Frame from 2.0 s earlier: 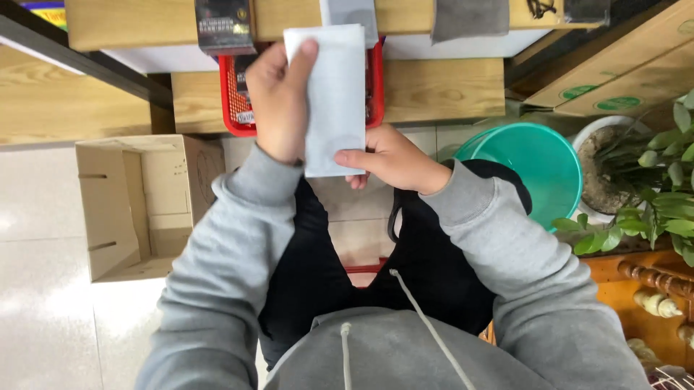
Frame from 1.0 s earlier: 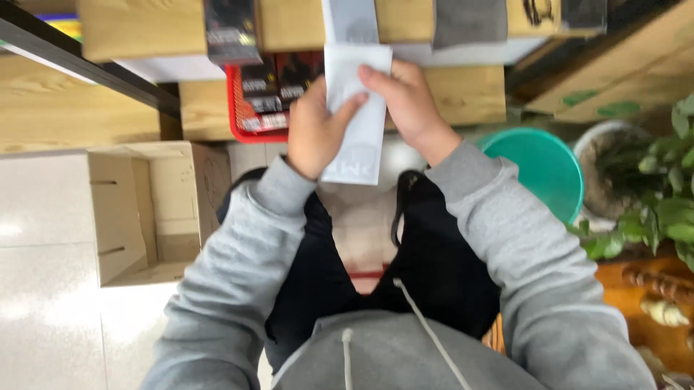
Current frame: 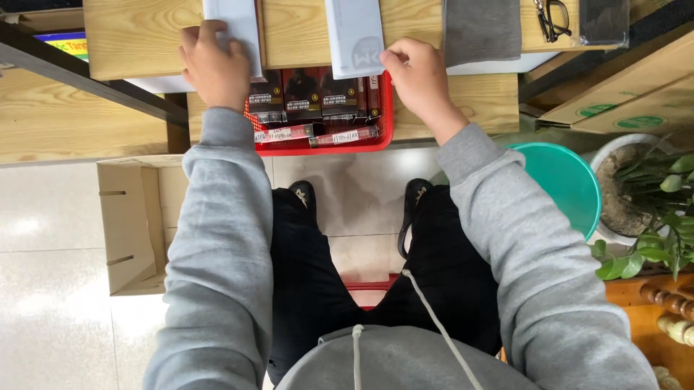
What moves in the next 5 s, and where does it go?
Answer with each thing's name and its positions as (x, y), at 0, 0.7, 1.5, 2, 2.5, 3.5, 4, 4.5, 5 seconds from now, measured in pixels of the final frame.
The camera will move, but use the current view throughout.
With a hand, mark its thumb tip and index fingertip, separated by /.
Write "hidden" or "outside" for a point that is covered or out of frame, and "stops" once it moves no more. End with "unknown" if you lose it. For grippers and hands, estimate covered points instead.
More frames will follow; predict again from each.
white paper sleeve: (234, 30) (234, 46) stops
white paper sleeve: (355, 34) (355, 31) (340, 94) (353, 116) (350, 127) (381, 166) (399, 177) (395, 182) (403, 193)
black glass screen protector: hidden hidden hidden hidden hidden (396, 105) (424, 97) (417, 101) (483, 78)
left hand: (227, 48)/(224, 30) (362, 88)/(341, 41) (301, 64)/(384, 65) (325, 86)/(396, 106) (324, 105)/(392, 108) (380, 155)/(414, 145) (398, 181)/(436, 159) (390, 179)/(434, 159) (401, 181)/(442, 182)
right hand: (383, 53)/(382, 67) (360, 56)/(387, 60) (349, 155)/(355, 173) (345, 175)/(356, 191) (342, 185)/(360, 201) (411, 97)/(401, 98) (438, 76)/(428, 76) (439, 85)/(391, 67) (550, 10)/(495, 20)

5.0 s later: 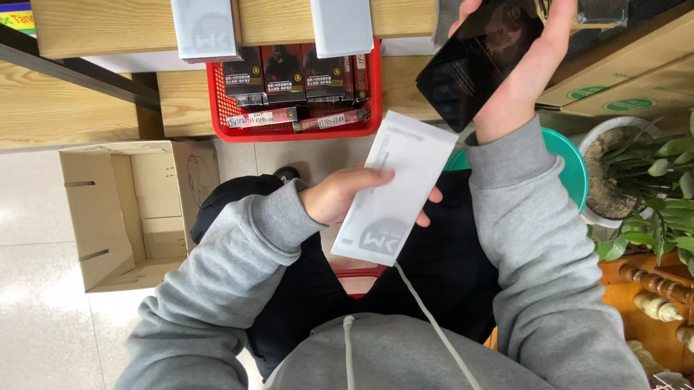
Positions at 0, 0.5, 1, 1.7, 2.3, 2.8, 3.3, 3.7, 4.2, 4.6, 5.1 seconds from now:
white paper sleeve: (395, 188) (363, 225) (316, 152) (294, 146) (261, 131) (308, 156) (320, 161) (303, 145) (291, 145) (332, 219) (340, 223)
black glass screen protector: (481, 58) (376, 147) (349, 133) (325, 120) (294, 105) (342, 133) (354, 143) (335, 128) (325, 119) (352, 145) (361, 150)
left hand: (392, 174)/(435, 172) (341, 116)/(418, 141) (310, 104)/(377, 99) (283, 91)/(340, 71) (242, 75)/(320, 69) (306, 101)/(354, 77) (325, 111)/(367, 92) (299, 97)/(353, 80) (274, 87)/(341, 77) (320, 109)/(375, 112) (335, 117)/(380, 110)
right hand: outside (417, 57)/(355, 70) (379, 108)/(363, 41) (345, 175)/(309, 111) (329, 245)/(284, 196) (353, 178)/(314, 123) (388, 134)/(350, 72) (349, 195)/(321, 127) (329, 226)/(287, 176) (361, 178)/(321, 112) (378, 151)/(348, 76)

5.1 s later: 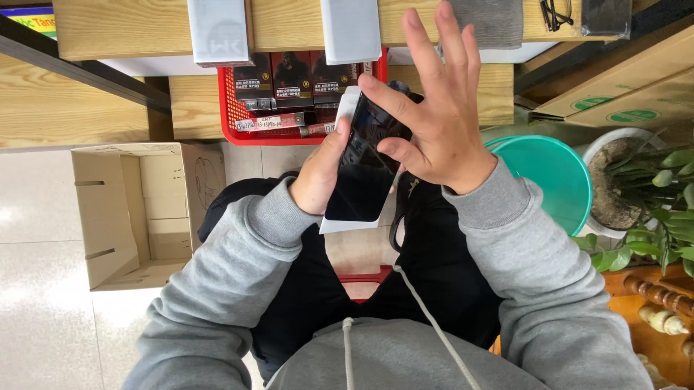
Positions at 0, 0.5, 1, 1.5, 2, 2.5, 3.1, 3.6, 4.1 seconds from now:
white paper sleeve: (347, 224) (347, 219) (311, 140) (275, 126) (260, 127) (285, 134) (304, 191) (304, 161) (332, 151)
black glass screen protector: (369, 154) (358, 139) (345, 125) (299, 99) (277, 90) (303, 104) (289, 110) (324, 118) (362, 149)
left hand: (345, 120)/(388, 116) (317, 110)/(383, 112) (305, 93)/(358, 84) (251, 77)/(309, 54) (224, 71)/(276, 33) (250, 75)/(320, 60) (230, 75)/(287, 39) (277, 84)/(349, 91) (347, 130)/(349, 64)
right hand: (387, 154)/(359, 82) (395, 122)/(383, 48) (388, 147)/(374, 58) (368, 191)/(336, 116) (369, 217)/(329, 151) (358, 232)/(314, 182) (377, 229)/(341, 173) (365, 242)/(324, 192) (380, 212)/(339, 155)

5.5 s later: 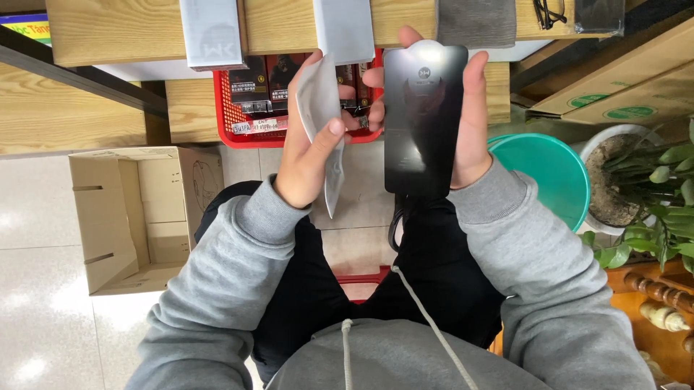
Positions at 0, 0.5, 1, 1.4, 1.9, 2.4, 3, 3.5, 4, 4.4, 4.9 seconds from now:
white paper sleeve: (320, 130) (325, 132) (358, 149) (339, 182) (355, 190) (358, 185) stops
black glass screen protector: (423, 119) (417, 130) (391, 120) (376, 110) (415, 150) (421, 152) stops
left hand: (337, 123)/(317, 59) (344, 123)/(327, 62) (388, 156)/(376, 88) (344, 121)/(397, 113) (367, 143)/(389, 92) (368, 142)/(398, 149) (367, 141)/(397, 155) (368, 143)/(397, 159) (370, 141)/(384, 103) (373, 142)/(395, 113) (373, 141)/(401, 122)
right hand: (484, 57)/(399, 34) (471, 90)/(394, 53) (399, 85)/(403, 47) (443, 72)/(414, 29) (469, 121)/(398, 60) (471, 134)/(390, 75) (475, 140)/(390, 79) (471, 145)/(388, 80) (463, 139)/(384, 78) (469, 127)/(385, 75) (477, 126)/(387, 77)

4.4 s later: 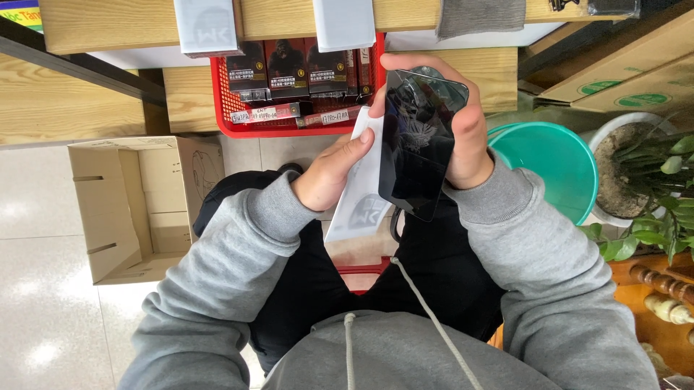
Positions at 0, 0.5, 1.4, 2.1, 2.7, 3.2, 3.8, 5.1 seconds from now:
white paper sleeve: (360, 177) (362, 177) (375, 175) (374, 175) (373, 156) (364, 157) (370, 173) (371, 195)
black glass screen protector: (420, 143) (421, 143) (437, 132) (435, 136) (443, 124) (427, 131) (466, 82) (447, 97)
left hand: (372, 132)/(396, 102) (372, 132)/(402, 111) (385, 143)/(379, 172) (385, 143)/(374, 172) (380, 133)/(384, 145) (377, 125)/(382, 109) (385, 136)/(386, 143) (400, 178)/(404, 174)
right hand: (472, 117)/(384, 61) (480, 115)/(386, 63) (474, 52)/(384, 65) (476, 65)/(382, 69) (503, 58)/(402, 53) (469, 63)/(387, 56) (542, 31)/(452, 23) (513, 30)/(417, 57)

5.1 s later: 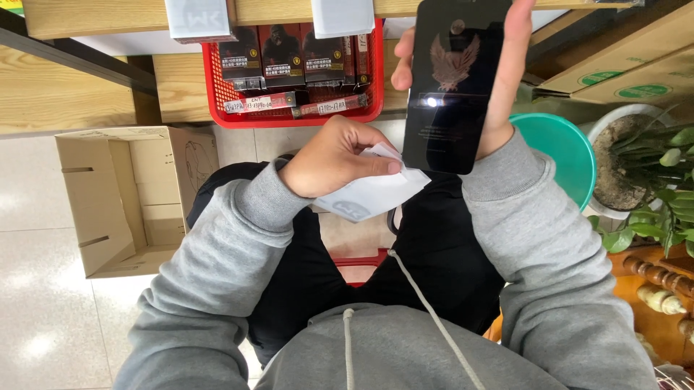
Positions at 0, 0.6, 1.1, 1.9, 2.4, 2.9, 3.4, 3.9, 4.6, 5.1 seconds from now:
white paper sleeve: (371, 186) (374, 182) (385, 173) (365, 157) (349, 141) (349, 130) (354, 130) (356, 130) (317, 72) (380, 104)
black glass screen protector: (452, 83) (434, 72) (415, 67) (378, 80) (349, 83) (350, 69) hidden hidden hidden hidden
left hand: (401, 169)/(404, 165) (401, 146)/(400, 151) (396, 137)/(397, 140) (376, 113)/(375, 115) (356, 90)/(356, 100) (319, 70)/(336, 70) (338, 80)/(345, 68) (366, 104)/(366, 82) (277, 41)/(285, 67) (371, 107)/(368, 95)
right hand: (525, 11)/(422, 41) (520, 13)/(389, 11) (488, 14)/(391, 7) (401, 50)/(379, 50) (357, 110)/(353, 73) (366, 92)/(364, 62) (370, 94)/(368, 71) (371, 88)/(372, 50) (326, 152)/(323, 167) (403, 41)/(400, 69)

